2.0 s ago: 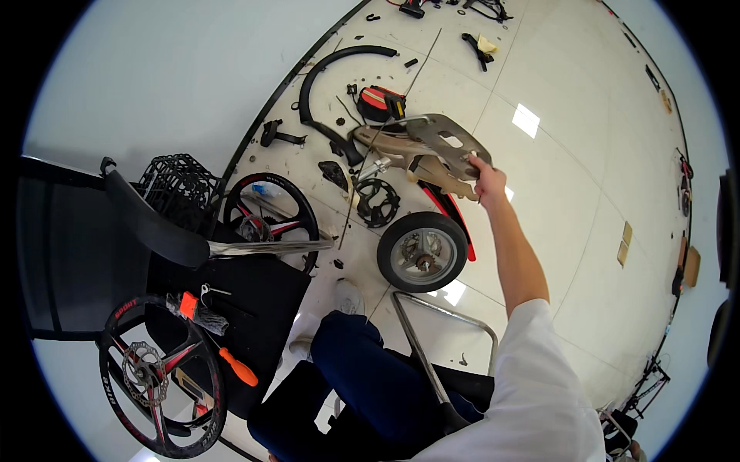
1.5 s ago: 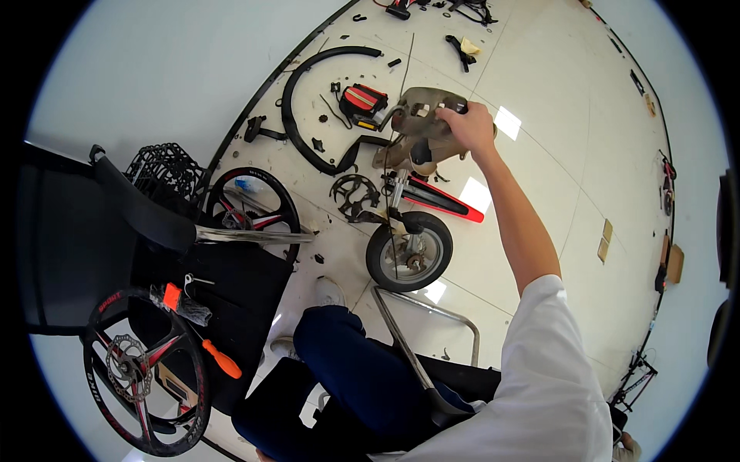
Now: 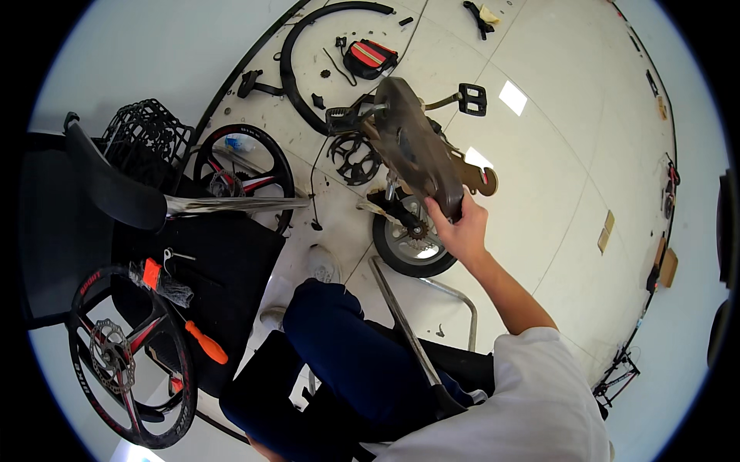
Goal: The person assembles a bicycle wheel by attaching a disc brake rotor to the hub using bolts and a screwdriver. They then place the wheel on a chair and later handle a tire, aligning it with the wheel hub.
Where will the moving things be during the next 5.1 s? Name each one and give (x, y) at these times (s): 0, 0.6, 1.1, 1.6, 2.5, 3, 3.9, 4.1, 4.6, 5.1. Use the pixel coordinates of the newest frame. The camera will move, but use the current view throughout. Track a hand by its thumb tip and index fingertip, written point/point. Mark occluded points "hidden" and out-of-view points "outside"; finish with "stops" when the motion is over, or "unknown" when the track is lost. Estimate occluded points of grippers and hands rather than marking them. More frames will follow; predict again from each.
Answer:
beige bicycle frame with chain guard and pedals: (414, 144) (385, 182) (361, 192) (370, 199) (386, 139) (413, 145) stops
small gray wheel with black tire and brake rotor: (413, 239) (413, 239) (413, 239) (413, 239) (413, 239) (413, 239) (417, 235) (417, 233) (416, 231) (444, 387)
right hand: (429, 202)/(442, 194) (400, 261)/(421, 262) (382, 274)/(402, 270) (396, 287)/(415, 283) (428, 178)/(442, 163) (468, 172)/(474, 180) (444, 252)/(452, 255) (450, 255)/(463, 261) (444, 250)/(447, 254) (472, 251)/(478, 239)

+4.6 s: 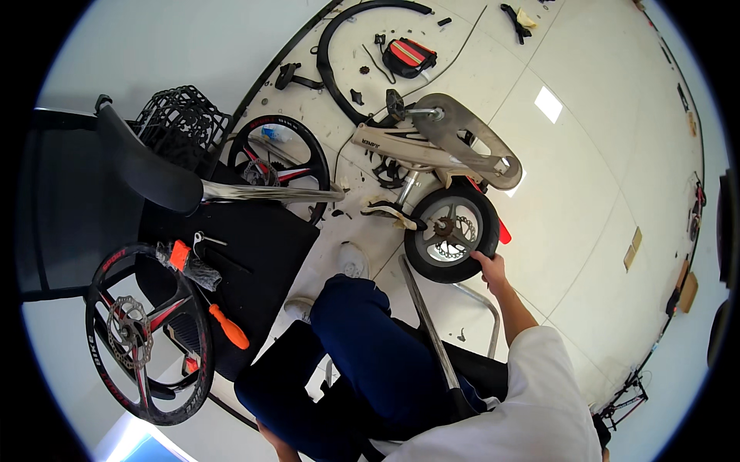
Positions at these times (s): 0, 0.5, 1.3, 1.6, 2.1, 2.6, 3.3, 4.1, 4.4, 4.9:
small gray wheel with black tire and brake rotor: (451, 232) (483, 314) outside (159, 408) (192, 355) (172, 381) (169, 374) (169, 369) (172, 369) (167, 376)
left hand: (261, 412)/(264, 403) (259, 407)/(263, 399) outside/(145, 396) (178, 352)/(163, 331) (218, 356)/(203, 348) (212, 355)/(200, 348) (211, 358)/(201, 350) (211, 357)/(202, 348) stops
right hand: (474, 253)/(477, 257) (503, 257)/(510, 245) (286, 421)/(279, 408) (246, 378)/(239, 372) (245, 334)/(255, 327) (239, 315)/(244, 307) (236, 307)/(238, 297) (247, 296)/(241, 297) (242, 303)/(239, 298) (242, 305)/(242, 296)

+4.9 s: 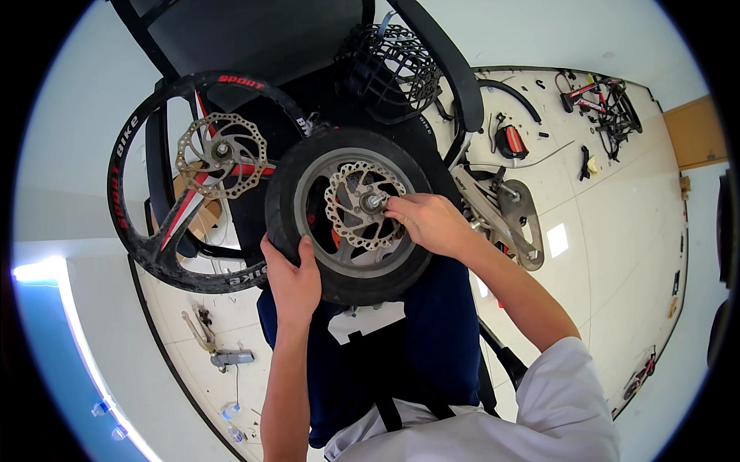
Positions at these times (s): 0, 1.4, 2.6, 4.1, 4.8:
small gray wheel with black tire and brake rotor: (351, 215) (355, 219) (354, 218) (368, 220) (377, 210)
small dark hex key: (384, 209) (393, 207) (398, 205) (439, 227) (436, 214)
left hand: (303, 238)/(274, 227) (314, 248)/(279, 240) (316, 247)/(285, 237) (382, 260)/(314, 239) (393, 253)/(317, 226)
right hand: (392, 216)/(394, 210) (400, 211)/(402, 206) (405, 209)/(407, 202) (436, 212)/(437, 223) (435, 204)/(444, 219)

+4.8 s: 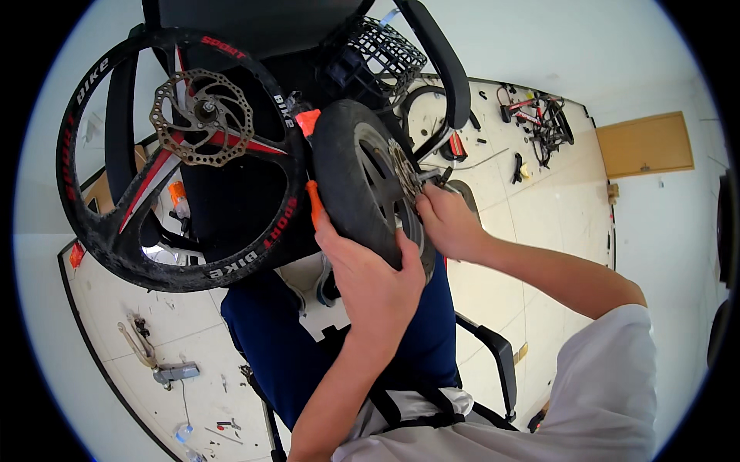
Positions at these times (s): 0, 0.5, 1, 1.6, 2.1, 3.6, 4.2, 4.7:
small gray wheel with black tire and brake rotor: (372, 194) (363, 195) (364, 196) (356, 189) (367, 195) (386, 184) (386, 183) (378, 181)
small dark hex key: (420, 201) (415, 195) (411, 192) (396, 193) (419, 210) hidden hidden hidden
left hand: (399, 234)/(321, 206) (378, 236)/(307, 210) (375, 235)/(303, 208) (352, 226)/(286, 194) (373, 240)/(298, 212) (413, 237)/(341, 197) (413, 232)/(344, 193) (393, 217)/(328, 181)
right hand: (421, 191)/(425, 207) (417, 189)/(425, 212) (411, 192)/(416, 203) (401, 201)/(408, 197) (417, 194)/(422, 213) (433, 195)/(443, 207) (434, 193)/(432, 221) (416, 199)/(419, 210)

